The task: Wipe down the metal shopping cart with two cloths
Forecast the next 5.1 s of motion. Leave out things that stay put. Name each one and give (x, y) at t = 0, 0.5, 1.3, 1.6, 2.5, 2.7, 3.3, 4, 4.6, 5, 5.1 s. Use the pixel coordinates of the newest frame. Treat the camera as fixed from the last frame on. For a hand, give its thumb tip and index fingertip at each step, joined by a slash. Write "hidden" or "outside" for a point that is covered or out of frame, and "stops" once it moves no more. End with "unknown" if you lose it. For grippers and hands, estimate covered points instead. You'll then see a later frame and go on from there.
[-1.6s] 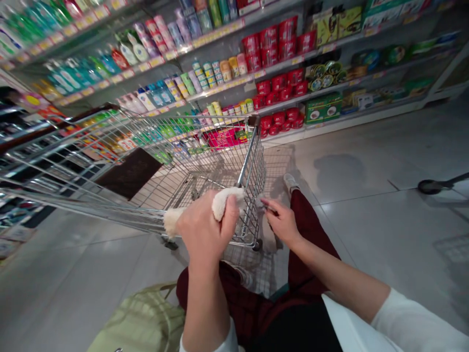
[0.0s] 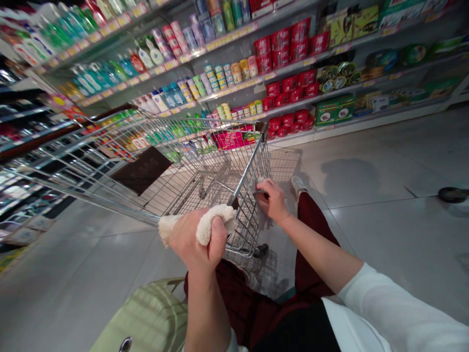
gray cloth: (262, 195) (261, 164) (267, 177) (274, 144) (274, 204) (271, 219) (265, 249) (250, 243) (260, 221) (266, 233) (263, 219)
right hand: (261, 193)/(255, 192) (262, 177)/(255, 162) (269, 178)/(262, 167) (274, 150)/(273, 134) (270, 187)/(263, 174) (266, 207)/(256, 192) (272, 247)/(258, 239) (259, 254)/(246, 245) (261, 231)/(255, 220) (265, 231)/(260, 225) (262, 222)/(258, 213)

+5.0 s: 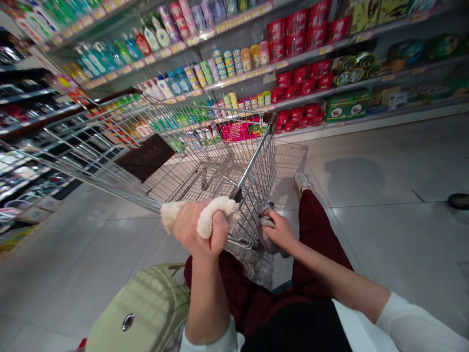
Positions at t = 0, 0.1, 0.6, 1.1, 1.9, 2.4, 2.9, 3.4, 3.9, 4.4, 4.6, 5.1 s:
gray cloth: (267, 227) (265, 213) (271, 203) (270, 204) (270, 198) (273, 198) (274, 178) (276, 170) (279, 167) (275, 196) (270, 211) (257, 258)
right hand: (266, 224)/(261, 219) (264, 215)/(260, 207) (268, 205)/(267, 195) (268, 198)/(266, 191) (270, 193)/(267, 188) (273, 185)/(270, 181) (273, 179)/(272, 171) (276, 173)/(274, 165) (278, 165)/(276, 158) (275, 190)/(271, 188) (270, 207)/(267, 203) (260, 257)/(258, 256)

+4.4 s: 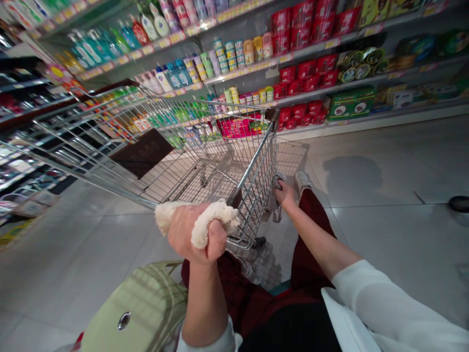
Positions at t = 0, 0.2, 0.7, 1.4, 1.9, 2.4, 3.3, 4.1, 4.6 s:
metal shopping cart: (176, 164) (177, 164) (173, 167) (172, 166) (169, 168) (167, 171) (167, 169) (171, 166) (174, 165)
gray cloth: (275, 196) (270, 211) (255, 259) (242, 240) (236, 247) (240, 248) (235, 197) (255, 139) (236, 172)
right hand: (275, 190)/(271, 187) (269, 207)/(267, 203) (259, 259)/(256, 258) (246, 243)/(244, 248) (236, 249)/(240, 254) (246, 240)/(249, 250) (236, 209)/(228, 198) (250, 144)/(254, 140) (236, 186)/(234, 174)

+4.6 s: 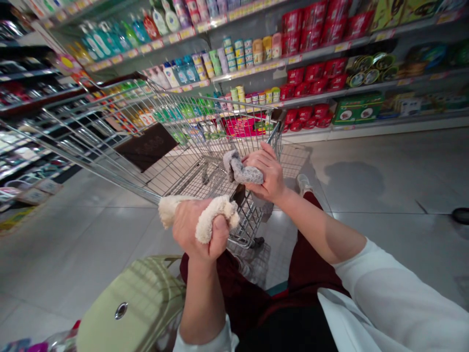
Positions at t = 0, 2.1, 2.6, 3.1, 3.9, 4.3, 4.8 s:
metal shopping cart: (182, 158) (181, 160) (180, 162) (179, 158) (177, 161) (167, 163) (164, 163)
cream spotted cloth: (200, 212) hidden (160, 181) (168, 165) (181, 169) (173, 165) (159, 162)
gray cloth: (242, 170) (224, 191) (244, 185) (275, 165) (330, 163) (277, 165) (278, 142)
right hand: (242, 183)/(239, 172) (227, 192)/(228, 196) (249, 178)/(247, 185) (289, 147)/(292, 164) (361, 115)/(320, 143) (259, 153)/(271, 159) (268, 130)/(276, 139)

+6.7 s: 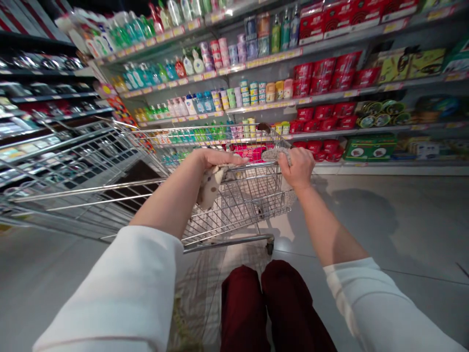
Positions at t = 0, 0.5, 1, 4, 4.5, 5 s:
metal shopping cart: (176, 186) (177, 185) (189, 183) hidden (181, 182) (179, 183)
cream spotted cloth: (211, 186) (209, 186) (208, 186) hidden (198, 172) (198, 172)
gray cloth: (276, 156) (278, 154) (301, 197) (262, 217) (253, 217) (263, 206)
right hand: (281, 154)/(284, 160) (285, 157)/(282, 157) (316, 183)/(319, 180) (259, 196)/(262, 196) (252, 194)/(255, 194) (268, 185)/(270, 187)

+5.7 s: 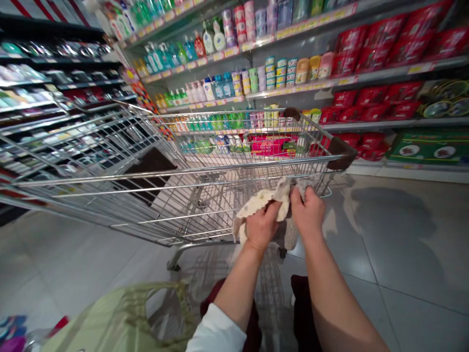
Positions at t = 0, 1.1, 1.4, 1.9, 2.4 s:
cream spotted cloth: (262, 203) (256, 206) (248, 208) (243, 206) (230, 200)
left hand: (272, 211)/(281, 198) (268, 211)/(263, 199) (257, 212)/(253, 200) (255, 212)/(252, 200) (242, 206)/(239, 194)

